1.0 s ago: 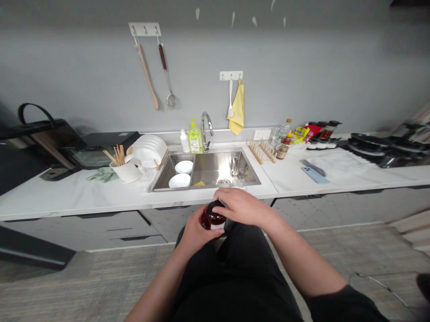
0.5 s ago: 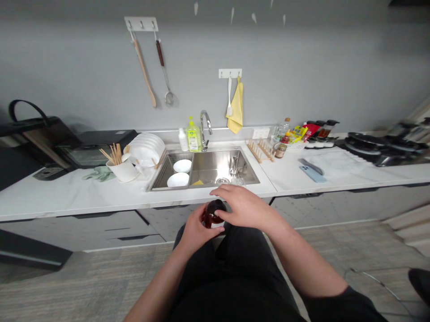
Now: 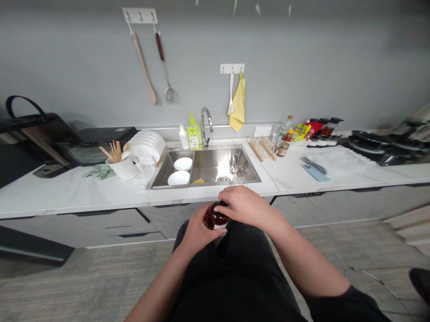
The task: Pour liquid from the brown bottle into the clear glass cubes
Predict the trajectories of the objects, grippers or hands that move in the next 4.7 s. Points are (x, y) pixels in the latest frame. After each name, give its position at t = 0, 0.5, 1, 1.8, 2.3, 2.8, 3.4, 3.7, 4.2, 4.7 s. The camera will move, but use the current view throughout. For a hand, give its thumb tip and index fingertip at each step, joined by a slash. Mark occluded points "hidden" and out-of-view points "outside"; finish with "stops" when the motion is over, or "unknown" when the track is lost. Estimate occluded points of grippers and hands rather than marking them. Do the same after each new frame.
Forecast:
brown bottle with white label: (216, 219) (215, 221) (211, 216) (206, 209) (200, 204) (198, 169) (204, 163) (206, 165) stops
small black bottle cap: (219, 208) (219, 210) (262, 182) (281, 178) stops
clear glass cube container: (240, 181) (240, 181) (240, 181) (240, 181) (240, 181) (229, 163) (221, 162) stops
left hand: (225, 229)/(216, 206) (225, 232)/(217, 207) (218, 227)/(209, 205) (214, 216)/(204, 198) (208, 210)/(199, 195) (206, 174)/(198, 164) (209, 169)/(204, 159) (211, 172)/(207, 161) stops
right hand: (218, 208)/(221, 207) (224, 210)/(218, 214) (259, 183)/(264, 181) (274, 179)/(278, 176) (237, 190)/(240, 174) (226, 172)/(228, 159) (219, 173)/(220, 162) stops

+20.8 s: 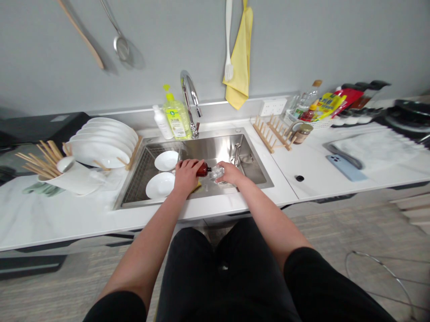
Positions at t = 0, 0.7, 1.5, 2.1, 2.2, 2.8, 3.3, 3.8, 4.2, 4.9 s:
brown bottle with white label: (199, 169) (199, 169) (199, 170) (199, 167) (199, 166) (133, 197) (62, 228) (67, 215) stops
clear glass cube container: (217, 173) (217, 173) (217, 172) (216, 170) (216, 170) (216, 168) (219, 170) (227, 176) (231, 188) (232, 194)
left hand: (196, 173)/(204, 161) (196, 173)/(204, 161) (196, 173)/(204, 161) (201, 174)/(197, 158) (201, 174)/(196, 157) (149, 196)/(126, 187) (84, 221)/(49, 225) (85, 210)/(53, 211) (72, 218)/(35, 225) (110, 208)/(99, 201)
right hand: (216, 182)/(216, 168) (216, 182)/(216, 168) (217, 182)/(216, 168) (214, 179)/(216, 165) (214, 178)/(216, 165) (214, 177)/(217, 161) (216, 178)/(221, 162) (223, 188)/(229, 169) (228, 200)/(233, 179) (228, 206)/(231, 184)

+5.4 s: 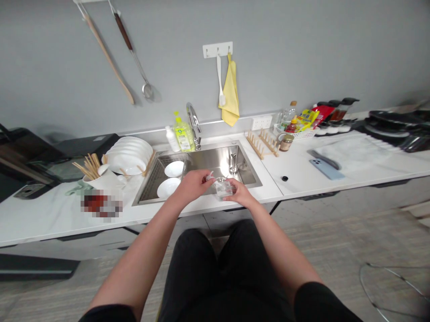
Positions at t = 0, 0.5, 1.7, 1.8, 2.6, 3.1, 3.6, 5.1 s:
clear glass cube container: (224, 189) (225, 190) (227, 191) (226, 190) (227, 190) (226, 190) (225, 190) (278, 157)
clear glass lid: (214, 175) (223, 180) (224, 185) (225, 184) (225, 184) (224, 185) (222, 185) (279, 153)
left hand: (213, 179)/(209, 182) (225, 183)/(219, 184) (225, 193)/(234, 184) (228, 189)/(228, 184) (226, 190)/(228, 180) (224, 190)/(227, 180) (224, 189)/(223, 177) (206, 194)/(204, 185)
right hand: (222, 200)/(223, 183) (222, 201)/(223, 183) (222, 201)/(222, 183) (222, 201)/(223, 183) (222, 201)/(223, 184) (221, 201)/(223, 184) (222, 202)/(223, 184) (274, 160)/(284, 154)

